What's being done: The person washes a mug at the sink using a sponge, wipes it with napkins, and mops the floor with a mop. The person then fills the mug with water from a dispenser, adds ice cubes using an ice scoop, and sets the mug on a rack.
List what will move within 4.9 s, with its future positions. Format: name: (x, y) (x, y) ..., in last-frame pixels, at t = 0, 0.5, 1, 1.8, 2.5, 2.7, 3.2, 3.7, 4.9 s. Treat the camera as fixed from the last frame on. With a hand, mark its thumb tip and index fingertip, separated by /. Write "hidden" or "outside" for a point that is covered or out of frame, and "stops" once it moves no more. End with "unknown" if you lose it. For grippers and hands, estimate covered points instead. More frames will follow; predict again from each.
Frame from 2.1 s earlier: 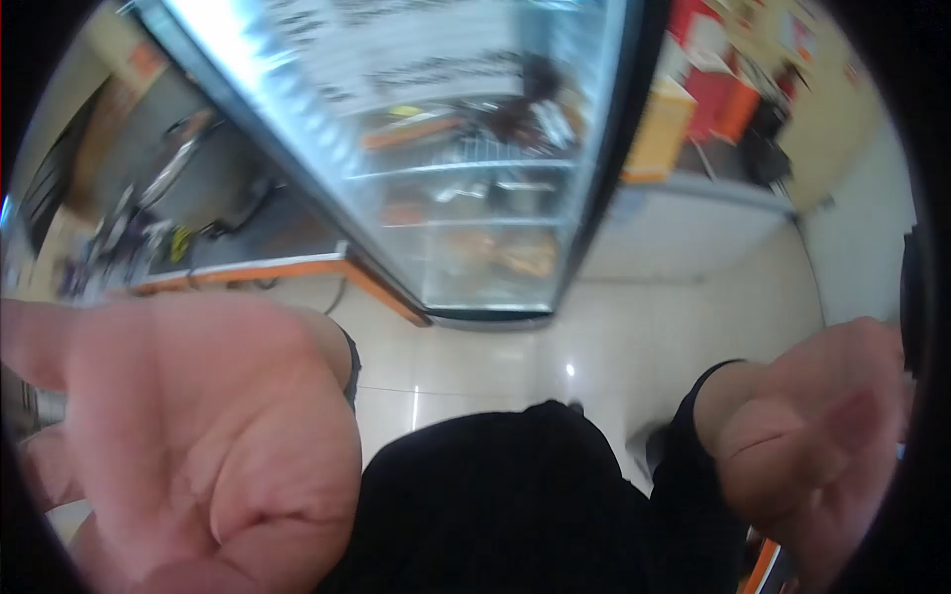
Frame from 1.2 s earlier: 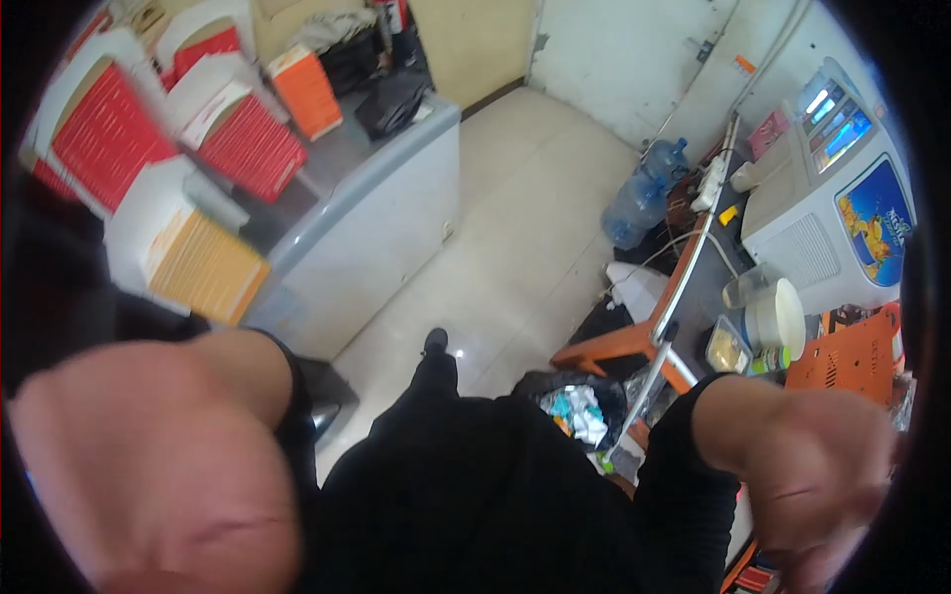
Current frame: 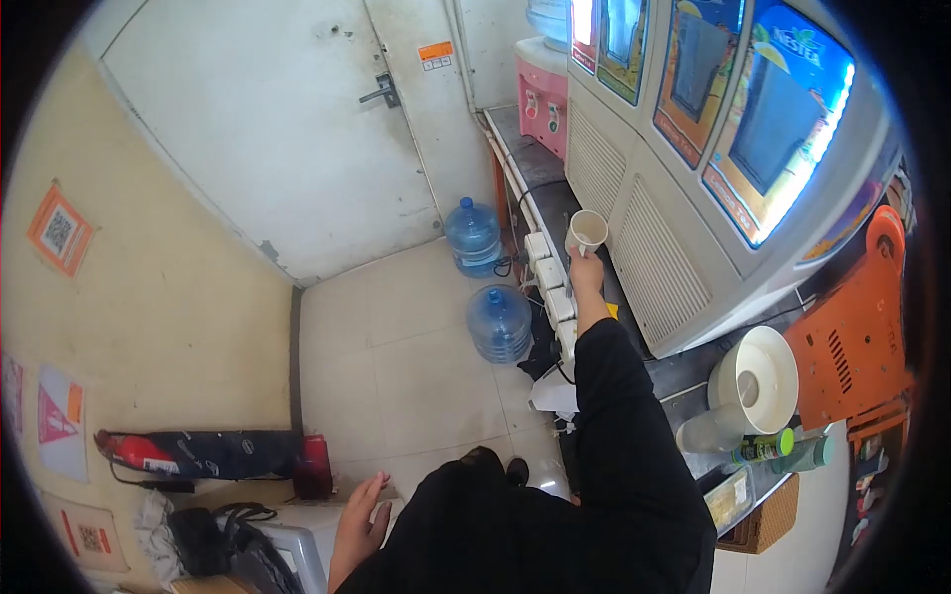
white ceramic mug: (587, 233) (572, 341) outside hidden outside outside hidden hidden hidden
left hand: (391, 506)/(385, 476) (461, 383)/(474, 371) outside unknown
right hand: (572, 247)/(581, 254) (587, 374)/(585, 386) outside unknown

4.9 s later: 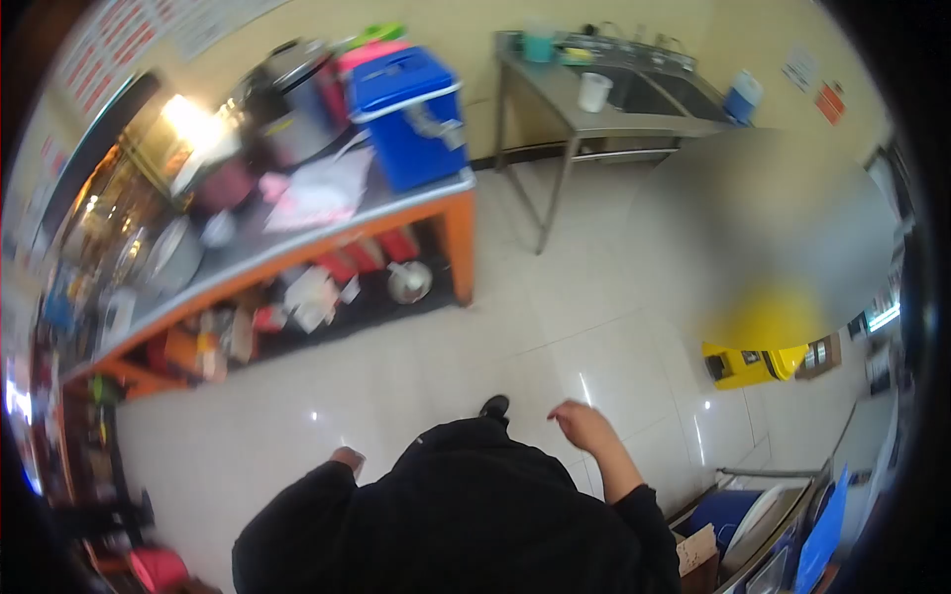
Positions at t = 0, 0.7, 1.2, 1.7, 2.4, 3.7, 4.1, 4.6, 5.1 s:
white ceramic mug: hidden (663, 186) (659, 98) (663, 80) (663, 80) (631, 81) (628, 82) (632, 80) (664, 67)
yellow sponge: (576, 55) (576, 55) (576, 55) (576, 55) (576, 55) (561, 43) (555, 62) (573, 46) hidden
left hand: (363, 459)/(356, 458) (654, 173)/(650, 184) (646, 92)/(648, 99) (659, 78)/(663, 84) (660, 79)/(665, 84) (634, 82)/(639, 87) (631, 82)/(637, 87) (636, 80)/(638, 87) (674, 72)/(669, 71)
right hand: (563, 417)/(556, 417) (711, 231)/(706, 230) (698, 115)/(694, 111) (700, 77)/(699, 73) (652, 62)/(648, 52) (571, 40)/(565, 34) (565, 56)/(562, 55) (582, 42)/(580, 40) (665, 66)/(660, 68)

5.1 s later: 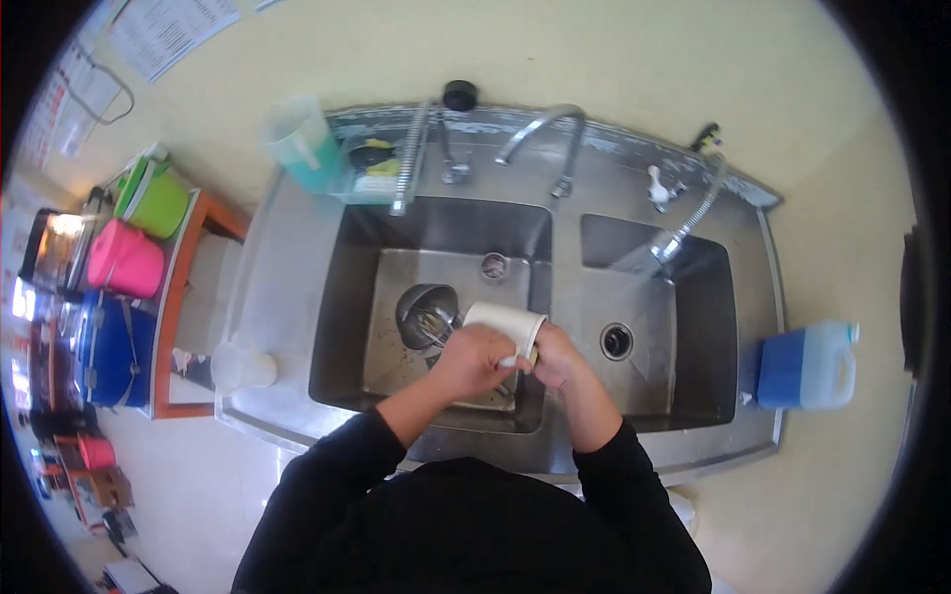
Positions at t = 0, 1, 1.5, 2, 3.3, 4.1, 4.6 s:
white ceramic mug: (502, 331) (629, 298) (613, 290) (620, 294) (616, 329) (637, 276) (615, 301)
yellow sponge: hidden hidden hidden hidden (619, 288) (608, 278) (579, 289)
left hand: (524, 365)/(503, 360) (629, 306)/(621, 303) (605, 314)/(615, 307) (610, 316)/(617, 313) (617, 304)/(605, 300) (607, 257)/(620, 271) (593, 267)/(590, 286)
right hand: (522, 321)/(501, 319) (621, 306)/(614, 297) (603, 304)/(600, 278) (597, 309)/(588, 291) (628, 299)/(623, 292) (623, 280)/(633, 269) (638, 278)/(644, 280)

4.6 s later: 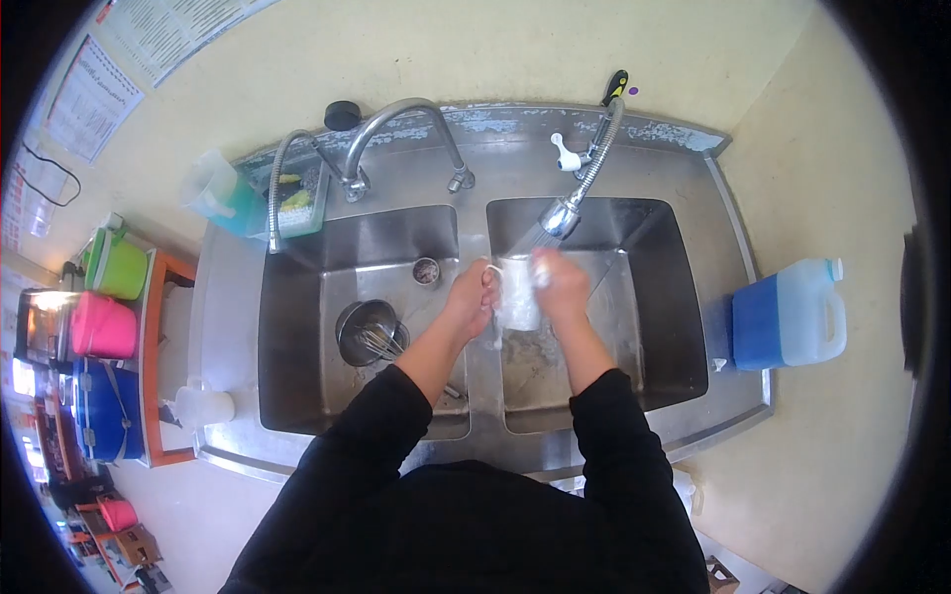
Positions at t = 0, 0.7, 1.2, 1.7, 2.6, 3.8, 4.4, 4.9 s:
white ceramic mug: (517, 293) (412, 317) (344, 306) (514, 266) (521, 272) (528, 268) (533, 267) (539, 263)
yellow sponge: (479, 286) (453, 306) (278, 208) stops
left hand: (485, 261)/(483, 282) (366, 293)/(384, 296) (298, 303)/(312, 313) (468, 238)/(477, 257) (481, 255)/(487, 278) (496, 240)/(499, 247) (502, 235)/(501, 251) (530, 253)/(521, 240)
right hand: (535, 263)/(544, 264) (431, 284)/(426, 287) (344, 238)/(355, 225) (525, 248)/(536, 231) (551, 238)/(552, 238) (552, 259)/(556, 244) (557, 251)/(556, 248) (549, 251)/(558, 237)

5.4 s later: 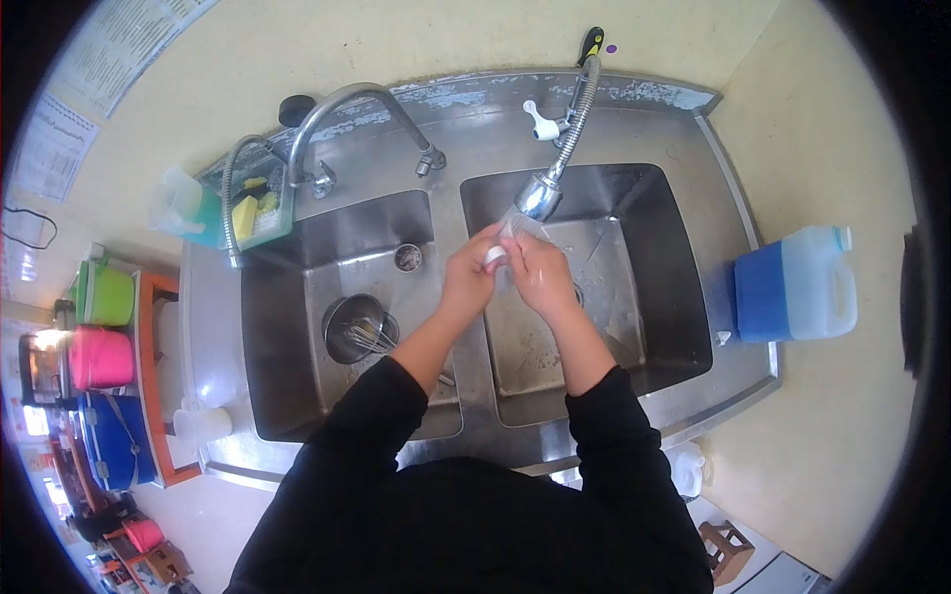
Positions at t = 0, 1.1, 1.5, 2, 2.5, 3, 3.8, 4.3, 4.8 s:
white ceramic mug: (513, 242) (503, 267) (493, 276) (514, 257) (514, 260) (515, 253) (518, 248) (505, 243) (550, 258)
left hand: (501, 256)/(505, 237) (504, 275)/(508, 261) (497, 253)/(496, 247) (489, 224)/(497, 224) (490, 240)/(503, 233) (478, 249)/(505, 256) (492, 274)/(472, 274) (487, 265)/(467, 279) (508, 274)/(515, 288)
right hand: (511, 248)/(513, 255) (480, 278)/(468, 259) (480, 254)/(472, 252) (552, 236)/(538, 237) (546, 244)/(519, 233) (558, 232)/(551, 219) (503, 286)/(537, 225) (545, 246)/(544, 233) (514, 268)/(526, 263)

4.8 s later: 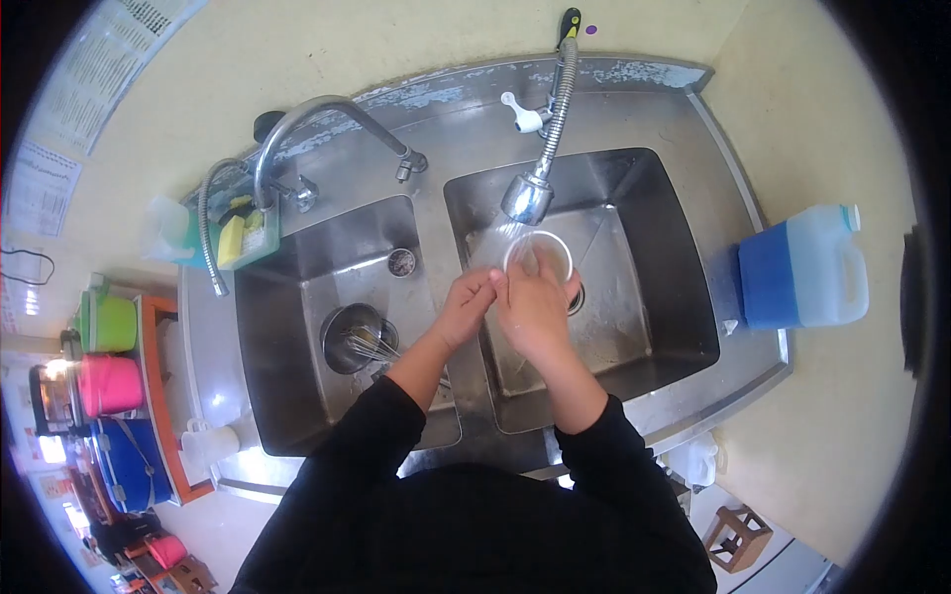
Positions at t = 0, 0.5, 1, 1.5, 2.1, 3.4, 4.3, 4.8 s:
white ceramic mug: (536, 261) (504, 255) (510, 265) (497, 264) (487, 263) (273, 323) outside outside
left hand: (494, 281)/(502, 294) (465, 261)/(474, 269) (470, 258)/(479, 263) (483, 287)/(471, 286) (478, 263)/(450, 279) (316, 379)/(313, 376) outside outside
right hand: (498, 276)/(512, 268) (482, 291)/(492, 289) (563, 282)/(556, 272) (495, 312)/(477, 288) (536, 235)/(528, 232) (547, 426)/(537, 409) (288, 570)/(288, 560) (269, 559)/(277, 551)

